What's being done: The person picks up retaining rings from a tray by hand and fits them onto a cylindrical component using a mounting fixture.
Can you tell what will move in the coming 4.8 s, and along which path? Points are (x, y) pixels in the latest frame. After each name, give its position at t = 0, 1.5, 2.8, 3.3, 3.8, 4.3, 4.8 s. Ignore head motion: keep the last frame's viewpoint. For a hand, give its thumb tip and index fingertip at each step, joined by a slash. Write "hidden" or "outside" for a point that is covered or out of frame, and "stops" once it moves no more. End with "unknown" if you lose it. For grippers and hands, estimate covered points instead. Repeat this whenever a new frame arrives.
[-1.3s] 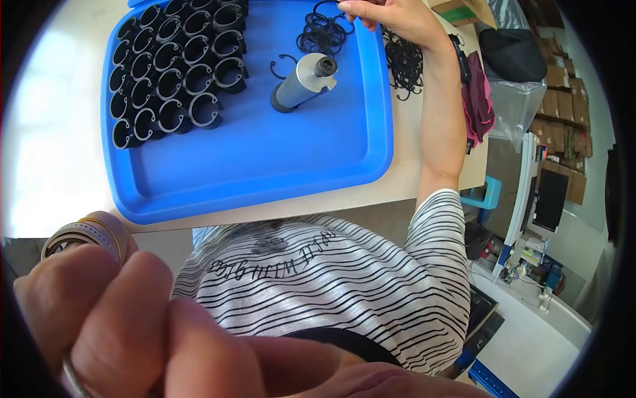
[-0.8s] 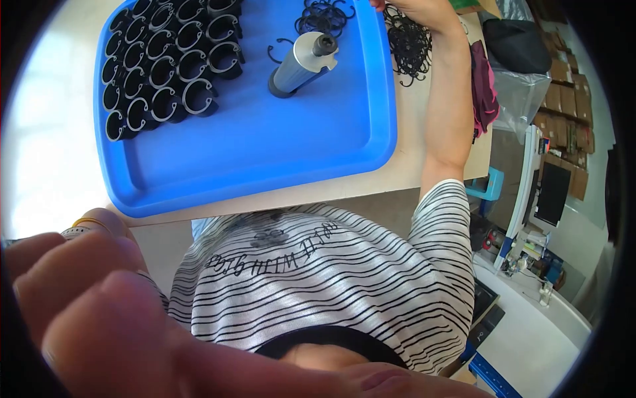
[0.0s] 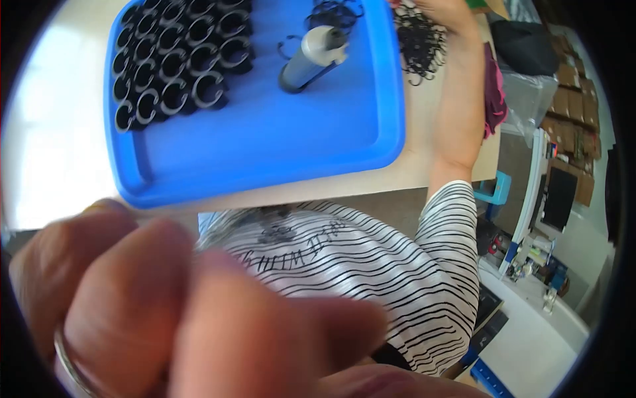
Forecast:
black retaining ring: hidden outside outside outside outside (326, 45) hidden
left hand: (262, 291)/(269, 287) outside outside outside (298, 12)/outside (313, 77)/(354, 10) unknown

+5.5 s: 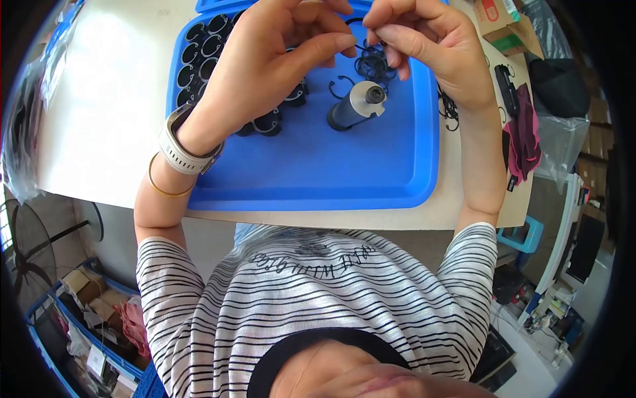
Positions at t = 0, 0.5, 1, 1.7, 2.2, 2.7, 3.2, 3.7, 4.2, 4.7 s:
black retaining ring: (362, 35) (339, 18) (339, 28) (350, 31) (352, 32) (361, 78) (365, 100) (365, 99) (363, 100) (357, 105)
black retaining ring: (341, 87) (341, 87) (346, 82) (364, 69) hidden hidden hidden hidden hidden hidden
left hand: (360, 34)/(355, 5) (341, 14)/(333, 8) (332, 36)/(334, 27) (334, 25)/(332, 22) (348, 60)/(362, 5) (356, 116)/(388, 38) (358, 130)/(400, 63) (353, 120)/(397, 64) (348, 116)/(398, 65) (355, 134)/(397, 67)
right hand: (384, 30)/(370, 21) (353, 45)/(349, 38) (362, 85)/(363, 75) (392, 26)/(384, 29) (377, 30)/(376, 37) (390, 49)/(397, 25) (390, 62)/(397, 35) (398, 56)/(400, 36) (401, 60)/(406, 48) (408, 44)/(409, 39)

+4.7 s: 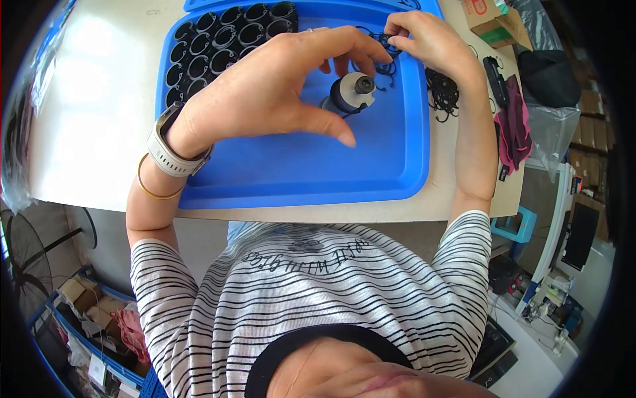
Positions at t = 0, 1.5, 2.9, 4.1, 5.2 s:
bunch of black retaining rings: (390, 44) (385, 31) (400, 1) (378, 39) (372, 46)
left hand: (346, 125)/(386, 58) (338, 52)/(349, 17) (329, 36)/(327, 41) (329, 24)/(328, 33) (327, 33)/(325, 36)
right hand: (396, 38)/(397, 33) (391, 11)/(381, 6) outside (371, 19)/(373, 25) (372, 24)/(370, 32)

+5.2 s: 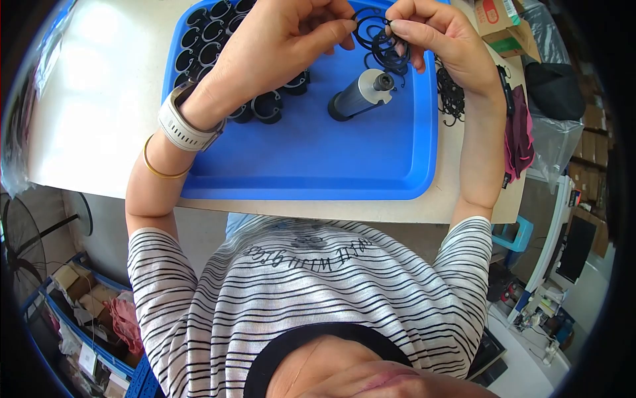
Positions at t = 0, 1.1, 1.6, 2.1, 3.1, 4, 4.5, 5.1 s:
black retaining ring: (372, 28) (370, 25) (370, 27) (364, 26) (351, 28) (372, 62) (384, 84) (377, 87)
bunch of black retaining rings: (392, 46) (399, 19) (401, 17) (390, 21) (385, 43) outside (408, 13) (419, 19)
left hand: (348, 28)/(346, 31) (343, 18)/(346, 29) (344, 16)/(349, 35) (335, 14)/(343, 27) (322, 0)/(341, 17) (331, 68)/(327, 12) (363, 104)/(393, 48) (353, 103)/(396, 57)
right hand: (393, 24)/(390, 32) (405, 8)/(404, 12) (409, 7)/(407, 9) (389, 7)/(388, 11) (378, 32)/(370, 31) (422, 12)/(410, 4) (415, 8)/(408, 8) (444, 16)/(434, 17)

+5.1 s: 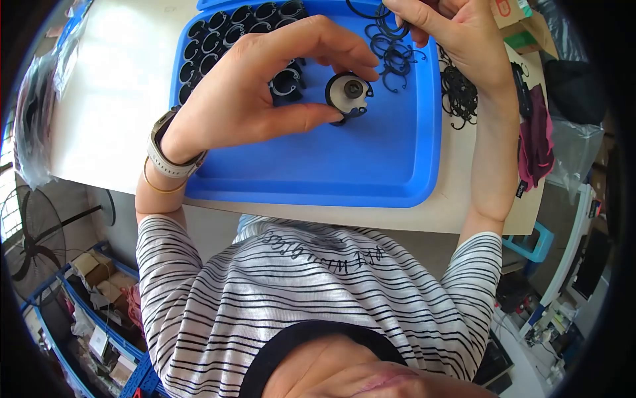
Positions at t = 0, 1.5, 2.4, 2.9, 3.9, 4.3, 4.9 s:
black retaining ring: hidden (318, 42) (320, 22) (348, 94) (349, 93) (348, 94) hidden
bunch of black retaining rings: (383, 14) (354, 54) (367, 27) (377, 31) (375, 32) (374, 33) (369, 32)
left hand: (327, 111)/(364, 60) (322, 25)/(316, 14) (328, 64)/(321, 5) (336, 140)/(360, 76) (330, 119)/(363, 78) (327, 117)/(361, 80) (333, 48)/(325, 22)
right hand: (410, 5)/(403, 9) (405, 84)/(390, 64) (361, 12)/(368, 14) (381, 22)/(390, 27) (377, 26)/(385, 28) (375, 27)/(383, 30) (373, 21)/(376, 25)

